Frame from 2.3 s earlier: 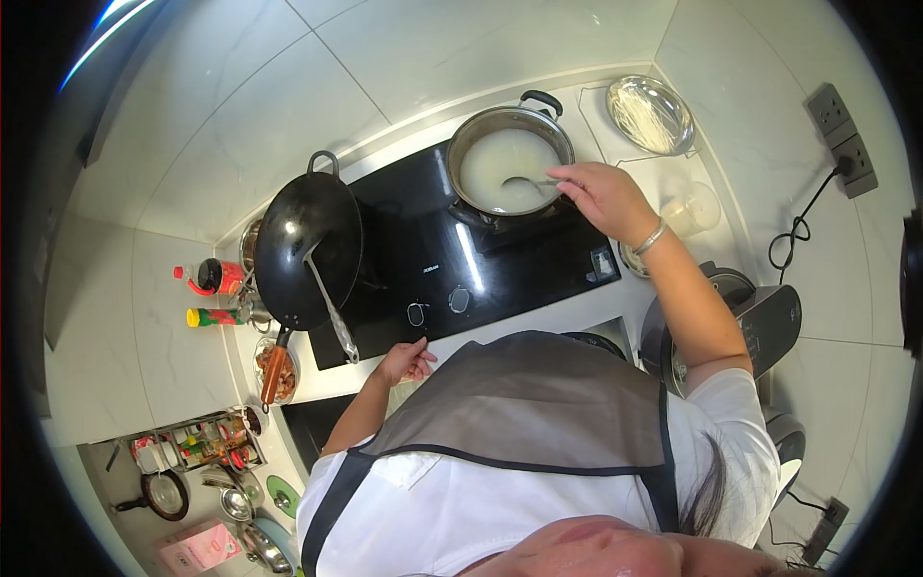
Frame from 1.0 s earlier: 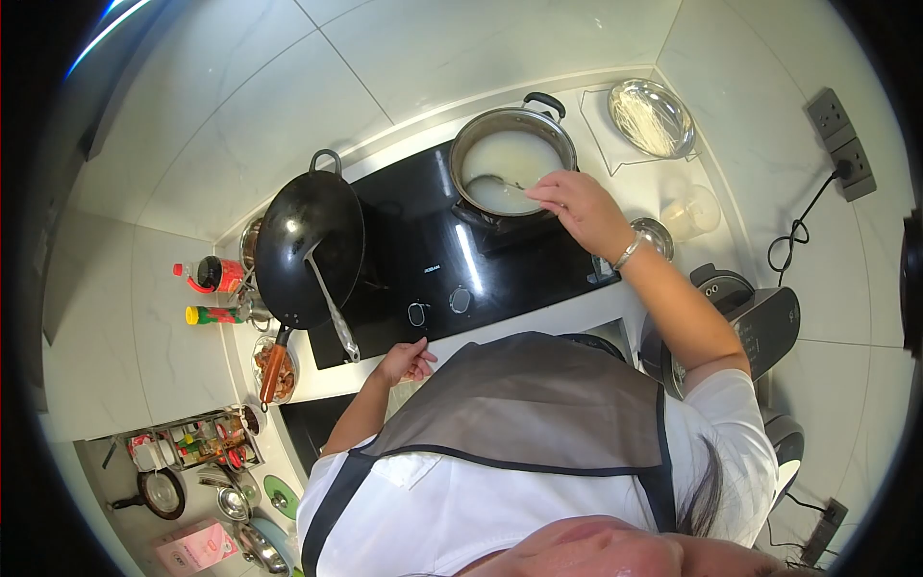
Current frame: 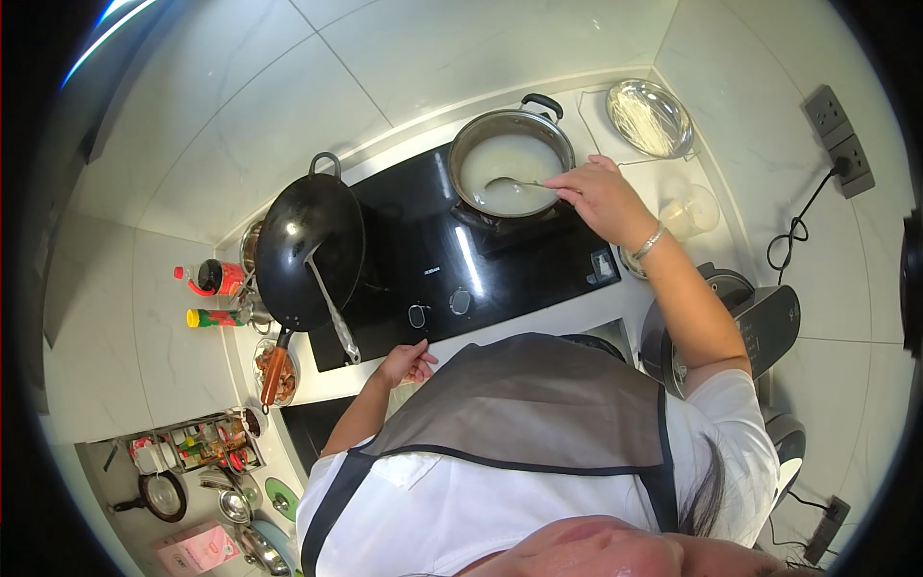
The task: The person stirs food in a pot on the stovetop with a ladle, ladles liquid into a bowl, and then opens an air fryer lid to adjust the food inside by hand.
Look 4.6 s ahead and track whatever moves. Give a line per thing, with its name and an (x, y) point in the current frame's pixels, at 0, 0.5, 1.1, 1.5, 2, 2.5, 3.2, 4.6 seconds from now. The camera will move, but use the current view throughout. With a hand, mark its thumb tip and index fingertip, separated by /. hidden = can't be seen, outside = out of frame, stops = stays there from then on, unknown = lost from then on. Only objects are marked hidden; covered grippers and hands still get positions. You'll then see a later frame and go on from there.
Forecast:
steel ladle: (528, 183) (549, 153) (548, 174) (542, 181) (556, 140) (559, 176) (546, 141) (560, 160)
right hand: (564, 192)/(552, 184) (576, 171)/(568, 162) (581, 165)/(567, 168) (598, 153)/(578, 156) (597, 151)/(584, 143) (592, 157)/(578, 162) (583, 160)/(573, 147) (597, 156)/(583, 154)

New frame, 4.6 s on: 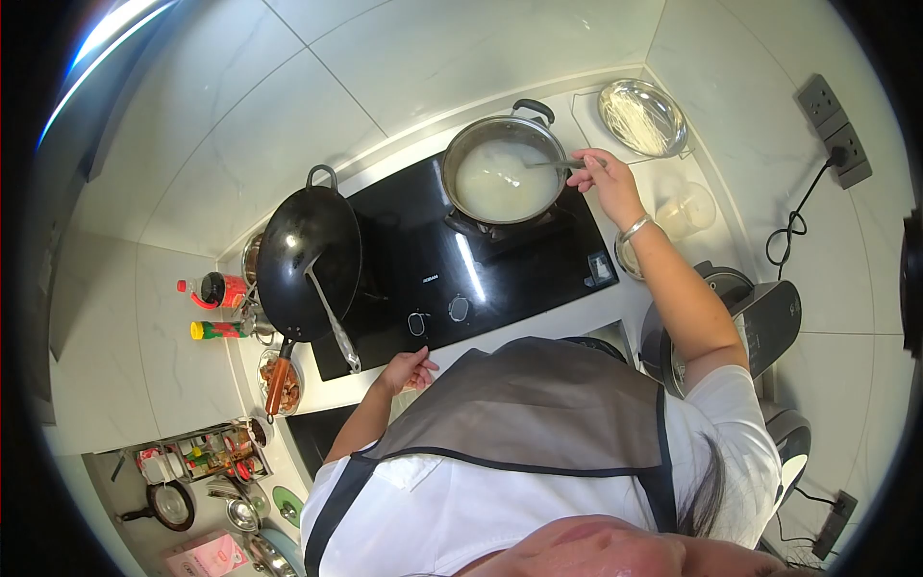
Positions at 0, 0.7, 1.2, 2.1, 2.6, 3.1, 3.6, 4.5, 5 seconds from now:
steel ladle: (551, 164) (543, 154) (554, 152) (543, 160) (506, 180) (541, 170) (520, 164) (527, 188) (522, 147)
left hand: (424, 347)/(435, 369) (424, 347)/(435, 369) (424, 347)/(435, 370) (431, 351)/(436, 369) (459, 316)/(441, 306) (468, 309)/(453, 300) (468, 305)/(451, 303) (467, 320)/(446, 303) (448, 346)/(436, 334)
right hand: (587, 159)/(574, 157) (595, 149)/(578, 146) (588, 161)/(579, 157) (569, 177)/(563, 173) (552, 191)/(538, 183) (568, 179)/(565, 175) (557, 188)/(548, 177) (571, 168)/(556, 173) (578, 160)/(563, 151)

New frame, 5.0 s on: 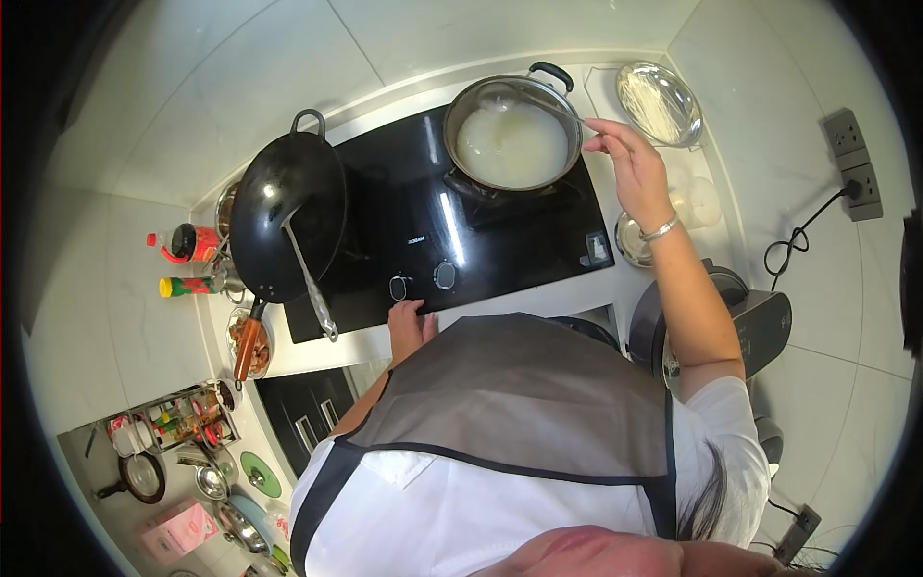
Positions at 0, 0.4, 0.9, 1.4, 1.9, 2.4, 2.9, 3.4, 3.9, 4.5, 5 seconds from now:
steel ladle: (548, 111) (553, 115) (546, 142) (541, 150) (555, 138) (557, 130) (552, 121) (540, 113) (543, 146) (545, 127) (551, 112)
left hand: (431, 315)/(420, 301) (408, 309)/(398, 301) (412, 315)/(399, 301) stops
right hand: (608, 135)/(592, 123) (601, 141)/(586, 126) (589, 147)/(576, 143) (612, 130)/(593, 137) (636, 122)/(615, 125) (631, 125)/(613, 126) (628, 125)/(610, 123) (581, 145)/(568, 129) (603, 136)/(585, 138) (617, 128)/(599, 126) (591, 138)/(581, 128)

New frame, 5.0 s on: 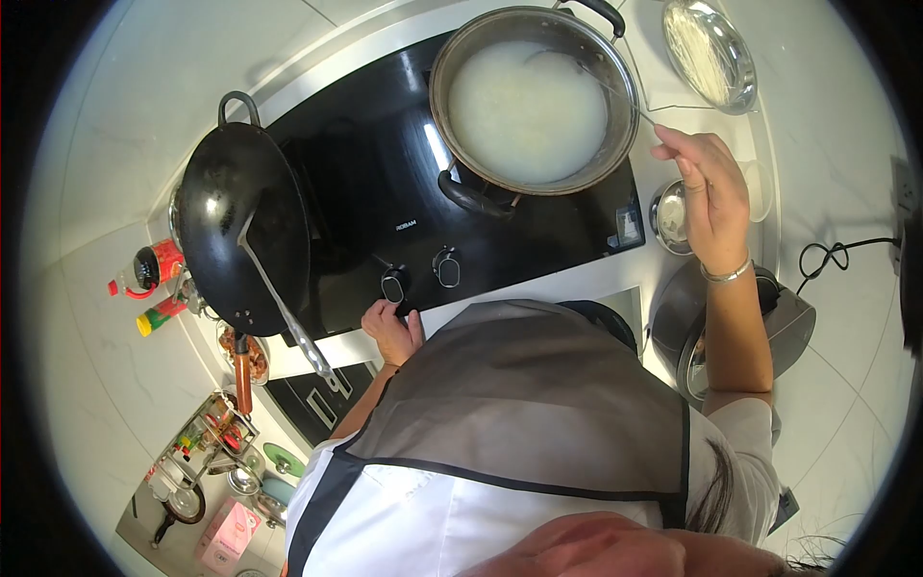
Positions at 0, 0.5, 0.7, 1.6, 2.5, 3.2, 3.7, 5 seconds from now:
steel ladle: (616, 92) (597, 168) (556, 164) (619, 265) (662, 218) (651, 197) (643, 184) (706, 208)
left hand: (414, 312)/(395, 300) (412, 313)/(394, 301) (413, 314)/(395, 302) (413, 317)/(396, 307) (477, 288)/(450, 261) (467, 280)/(451, 260) (470, 284)/(444, 265) (468, 282)/(451, 266)
right hand: (680, 153)/(664, 128) (656, 203)/(645, 183) (611, 212)/(594, 190) (632, 307)/(628, 290) (665, 267)/(660, 254) (677, 253)/(672, 229) (680, 239)/(672, 216) (719, 252)/(718, 247)

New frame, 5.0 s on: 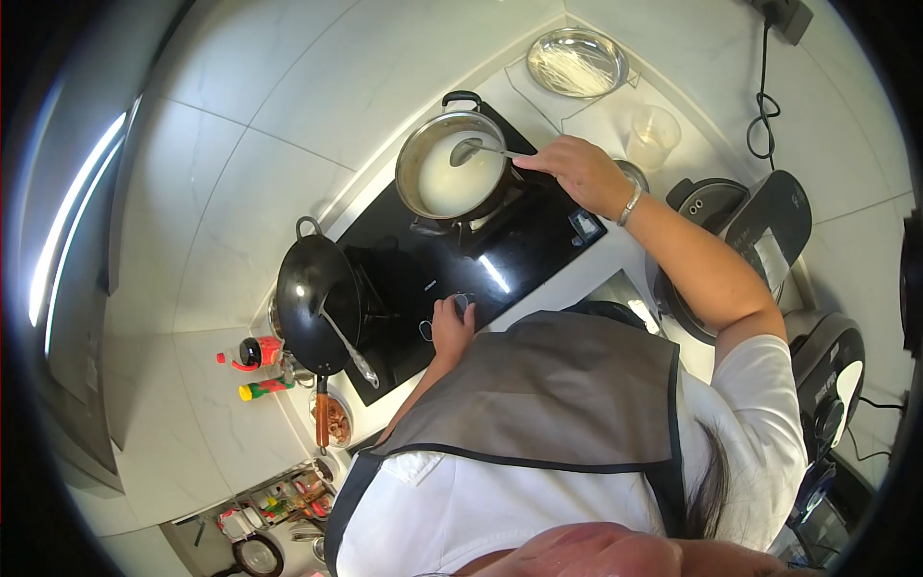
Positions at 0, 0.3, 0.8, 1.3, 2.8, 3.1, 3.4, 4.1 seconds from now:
steel ladle: (496, 150) (502, 150) (508, 150) (504, 143) (496, 144) (487, 147) (465, 148) (464, 171)
left hand: (471, 306)/(457, 297) (471, 306)/(457, 294) (473, 304)/(457, 296) (471, 301)/(457, 299) (473, 311)/(448, 294) (467, 353)/(451, 346) (428, 373)/(415, 370) (412, 373)/(395, 372)
right hand: (556, 170)/(521, 162) (557, 168)/(524, 162) (555, 169)/(523, 160) (560, 165)/(525, 157) (547, 164)/(523, 151) (541, 167)/(524, 154) (513, 163)/(495, 151) (487, 157)/(484, 160)

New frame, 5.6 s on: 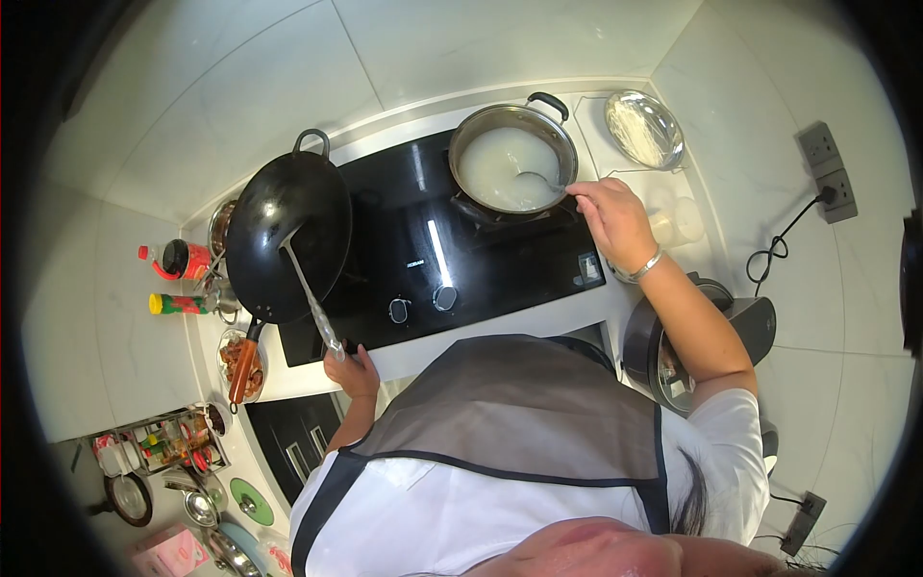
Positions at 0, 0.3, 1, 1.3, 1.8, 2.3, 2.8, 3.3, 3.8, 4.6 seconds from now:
steel ladle: (554, 186) (513, 188) (558, 168) (547, 211) (526, 176) (546, 213) (514, 176) (564, 153) (545, 180) (554, 148)
right hand: (583, 201)/(574, 189) (551, 215)/(533, 201) (586, 214)/(576, 201) (576, 253)/(564, 239) (553, 226)/(542, 210) (557, 264)/(547, 245) (543, 198)/(533, 185) (591, 165)/(596, 170) (605, 167)/(595, 184) (600, 200)/(587, 179)

